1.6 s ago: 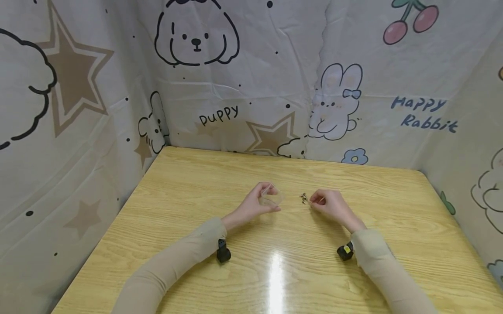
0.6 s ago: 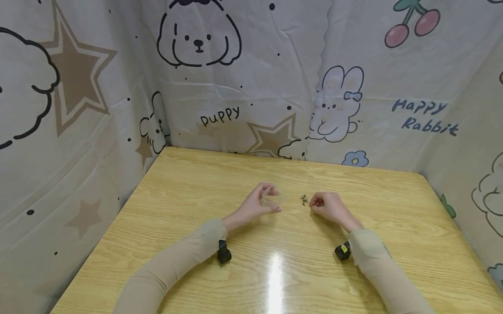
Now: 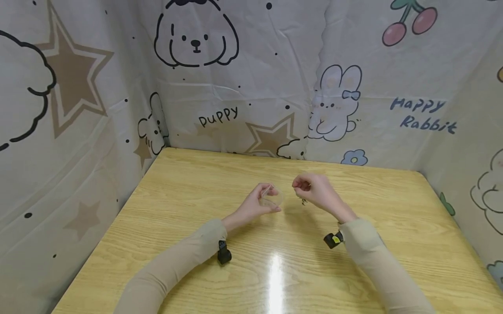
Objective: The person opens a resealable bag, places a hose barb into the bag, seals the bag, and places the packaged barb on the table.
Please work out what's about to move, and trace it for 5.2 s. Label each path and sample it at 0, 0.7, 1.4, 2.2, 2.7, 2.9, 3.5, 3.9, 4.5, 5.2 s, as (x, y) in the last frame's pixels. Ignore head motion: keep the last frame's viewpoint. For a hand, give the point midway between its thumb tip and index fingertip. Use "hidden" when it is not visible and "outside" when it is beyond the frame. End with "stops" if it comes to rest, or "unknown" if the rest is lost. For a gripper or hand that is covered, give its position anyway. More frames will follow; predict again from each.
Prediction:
small metal hose barb: (293, 188) (269, 194) hidden hidden hidden hidden hidden hidden hidden hidden
small metal hose barb: hidden hidden hidden (303, 197) (303, 196) (304, 196) (296, 186) (283, 187) hidden hidden
right hand: (293, 188) (272, 192) (295, 182) (302, 194) (303, 195) (304, 194) (295, 186) (283, 186) (277, 186) (299, 189)

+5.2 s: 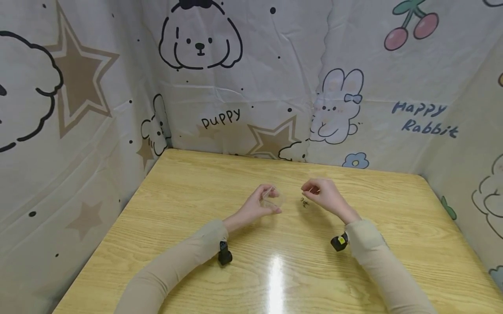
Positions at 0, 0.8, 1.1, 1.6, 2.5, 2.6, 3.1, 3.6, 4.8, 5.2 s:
small metal hose barb: hidden (306, 202) (305, 201) (305, 198) (278, 194) (276, 194) hidden hidden hidden hidden
right hand: (300, 191) (306, 200) (306, 201) (305, 197) (280, 193) (279, 193) (289, 188) (302, 193) (302, 197) (305, 198)

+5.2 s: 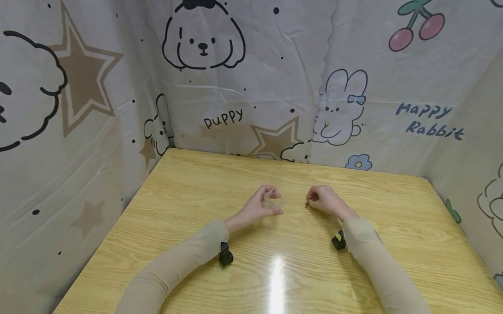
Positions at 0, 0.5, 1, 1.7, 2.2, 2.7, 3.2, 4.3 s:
small metal hose barb: (307, 201) (298, 191) (275, 201) hidden hidden hidden hidden hidden
small metal hose barb: hidden (306, 205) (306, 205) (306, 205) (306, 205) (304, 203) (299, 196) hidden
right hand: (307, 199) (297, 190) (278, 194) (298, 194) (304, 202) (304, 202) (298, 195) (291, 191)

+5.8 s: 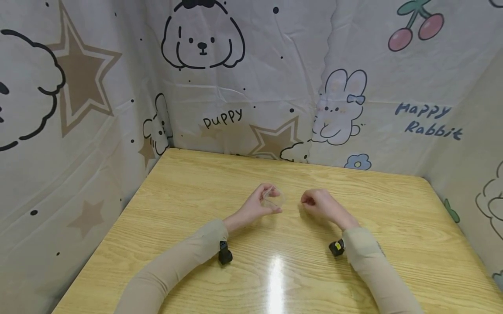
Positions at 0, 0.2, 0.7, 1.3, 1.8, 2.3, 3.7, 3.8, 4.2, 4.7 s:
clear resealable plastic bag: (272, 201) (272, 201) (272, 201) (272, 202) (272, 201) (272, 202) (277, 209) stops
small metal hose barb: (302, 203) (298, 198) (280, 192) hidden hidden hidden hidden hidden hidden hidden
left hand: (278, 197) (278, 197) (278, 198) (277, 197) (277, 196) (278, 196) (272, 187) (271, 186) stops
right hand: (302, 202) (297, 196) (281, 190) (276, 193) (281, 193) (283, 193) (282, 184) (281, 185) (285, 189) (287, 192)

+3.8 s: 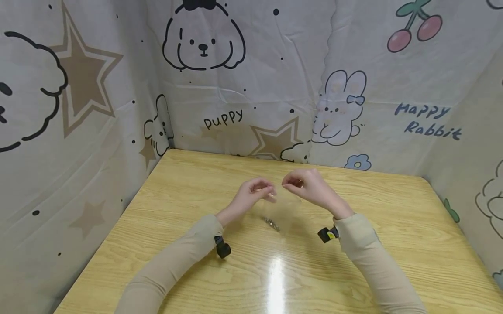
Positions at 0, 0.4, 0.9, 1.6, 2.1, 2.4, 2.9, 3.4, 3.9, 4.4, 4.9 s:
right hand: (282, 185) (285, 189) (287, 192) (296, 192) (298, 190) (298, 189) (295, 188) (293, 188) (289, 188) (283, 188) (281, 189)

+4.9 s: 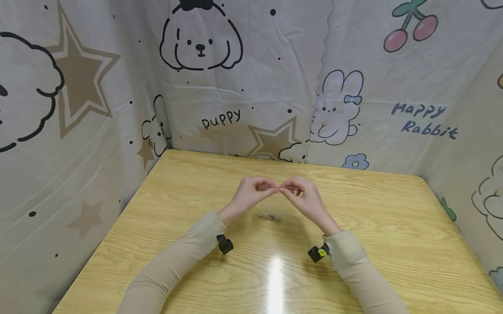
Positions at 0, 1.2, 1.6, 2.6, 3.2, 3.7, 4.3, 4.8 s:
left hand: (276, 188) (265, 188) (264, 187) (262, 183) (254, 177) (257, 185) (263, 183) (262, 186)
right hand: (278, 188) (287, 190) (292, 191) (283, 216) (285, 210) (286, 224) stops

